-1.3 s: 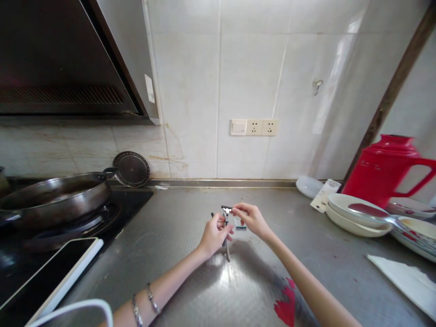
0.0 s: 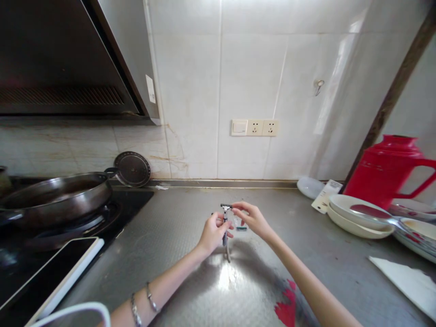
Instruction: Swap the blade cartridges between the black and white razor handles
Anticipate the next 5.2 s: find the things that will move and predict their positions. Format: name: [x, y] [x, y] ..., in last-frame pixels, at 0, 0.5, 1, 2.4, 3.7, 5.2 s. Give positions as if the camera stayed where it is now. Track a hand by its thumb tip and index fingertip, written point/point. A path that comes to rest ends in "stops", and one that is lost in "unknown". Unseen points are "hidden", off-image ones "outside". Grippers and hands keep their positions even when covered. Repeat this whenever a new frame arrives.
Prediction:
black and silver razor: [225, 224] [218, 215] [219, 219] [214, 226] [216, 233] [216, 233]
black and green blade cartridge: [212, 213] hidden hidden [205, 211] [228, 223] [235, 220]
left hand: [233, 220]/[226, 221] [219, 208]/[224, 210] [216, 209]/[220, 213] [206, 215]/[205, 204] [232, 229]/[228, 211] [235, 227]/[236, 232]
right hand: [234, 210]/[230, 208] [224, 217]/[223, 225] [221, 227]/[224, 235] [215, 230]/[216, 228] [232, 227]/[229, 228] [238, 217]/[236, 218]

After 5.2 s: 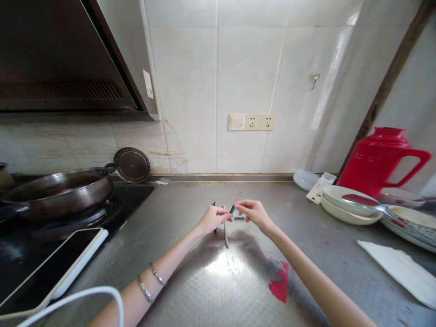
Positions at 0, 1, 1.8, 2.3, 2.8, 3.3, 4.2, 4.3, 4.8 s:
black and silver razor: [215, 217] [215, 217] [215, 217] [215, 217] [215, 217] [215, 217] [214, 217] [215, 215] [233, 217]
left hand: [232, 215]/[233, 221] [228, 204]/[228, 206] [216, 204]/[215, 203] [214, 204]/[211, 203] [213, 203]/[210, 202] [215, 207]/[214, 207] [217, 226]/[216, 229] [218, 226]/[217, 229] [234, 232]/[230, 230]
right hand: [235, 206]/[234, 208] [232, 209]/[231, 209] [245, 214]/[244, 214] [245, 214]/[243, 214] [244, 214]/[242, 214] [245, 212]/[243, 213] [243, 222]/[239, 223] [237, 219]/[233, 217] [231, 218]/[234, 225]

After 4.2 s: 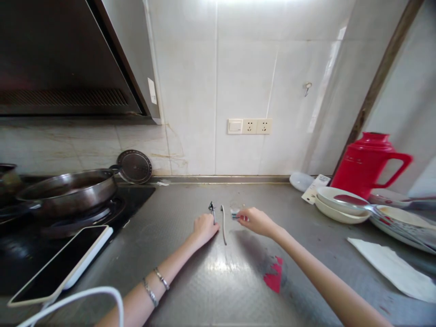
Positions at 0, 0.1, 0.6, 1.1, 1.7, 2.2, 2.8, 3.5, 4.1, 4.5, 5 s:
black and silver razor: [213, 214] [214, 213] [230, 213] [269, 210] [288, 215] [289, 216] stops
white razor handle: [223, 224] [223, 224] [223, 224] [223, 224] [228, 221] [235, 216] [258, 218] [307, 226] stops
clear plastic cartridge case: [235, 214] [235, 214] [235, 214] [235, 214] [235, 214] [235, 214] [235, 214] [237, 212] [236, 212] [259, 224] [274, 223]
left hand: [216, 224]/[215, 227] [217, 224]/[216, 227] [231, 229]/[228, 228] [232, 229]/[226, 230] [227, 229]/[223, 231] [233, 224]/[230, 229] [260, 235]/[254, 233] [235, 219]/[234, 205] [234, 218]/[235, 207] [256, 233]/[256, 216] [254, 235]/[256, 219]
right hand: [240, 220]/[236, 221] [235, 217]/[232, 215] [229, 216]/[232, 223] [269, 211]/[270, 216] [291, 219]/[293, 224] [278, 213]/[279, 220] [256, 218]/[258, 227] [301, 220]/[308, 226] [299, 214]/[304, 221] [276, 229]/[264, 210] [282, 233]/[271, 217]

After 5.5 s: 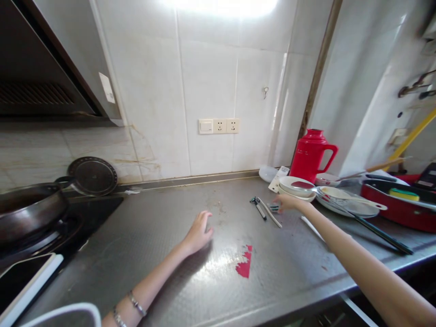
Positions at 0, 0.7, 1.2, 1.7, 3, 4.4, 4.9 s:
black and silver razor: [259, 209] [259, 209] [259, 209] [259, 209] [259, 209] [254, 205] [210, 204]
left hand: [210, 229]/[213, 217] [190, 226]/[193, 217] [157, 219]/[155, 216] [156, 220]/[155, 216] [156, 220]/[155, 215] [155, 221]/[156, 216] [193, 205]/[192, 211]
right hand: [281, 212]/[272, 202] [275, 204]/[265, 198] [229, 208]/[228, 202] [229, 211]/[227, 209] [230, 212]/[228, 209] [256, 209]/[260, 214] [214, 211]/[219, 214]

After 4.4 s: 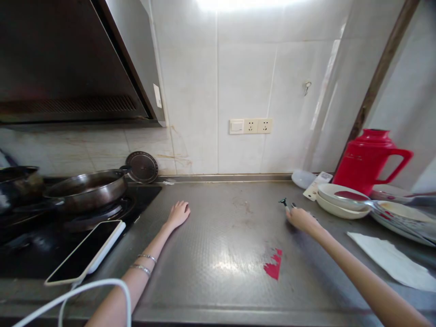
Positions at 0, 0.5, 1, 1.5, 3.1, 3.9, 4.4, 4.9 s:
black and silver razor: [287, 208] [242, 200] [224, 204] [219, 214] [214, 207] stops
white razor handle: [305, 221] [305, 221] [305, 221] [305, 221] [302, 217] [248, 211] [231, 219] [226, 219]
left hand: [188, 209]/[189, 205] [223, 199]/[221, 205] [232, 203]/[224, 214] [222, 207]/[220, 214] [196, 203]/[195, 210] [238, 210]/[234, 218] [232, 214]/[230, 218] [229, 213]/[228, 216]
right hand: [288, 213]/[292, 220] [244, 208]/[248, 211] [229, 214]/[231, 213] [233, 223]/[239, 225] [307, 224]/[315, 234] [251, 222]/[253, 227] [239, 230]/[243, 235] [262, 225]/[266, 233]

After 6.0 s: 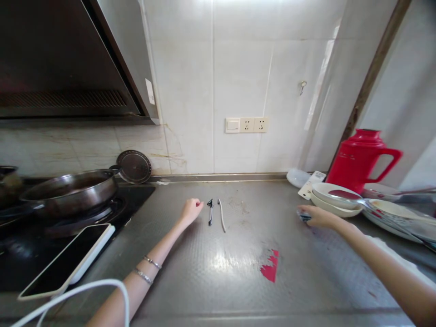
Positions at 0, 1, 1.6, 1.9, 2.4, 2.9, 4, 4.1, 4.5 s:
clear plastic cartridge case: [305, 215] [236, 209] stops
left hand: [203, 203]/[200, 211] [196, 206]/[194, 213] [196, 206]/[194, 214] [191, 204]/[191, 207] [192, 207]/[190, 207] [192, 207]/[190, 207] [191, 208]/[193, 204] [190, 208]/[193, 203] [209, 211]/[203, 214]
right hand: [310, 221]/[298, 210] [242, 214]/[230, 197] [239, 215]/[230, 196] [247, 212]/[242, 198] [240, 215]/[237, 203] [238, 214]/[234, 203] [261, 207]/[258, 205] stops

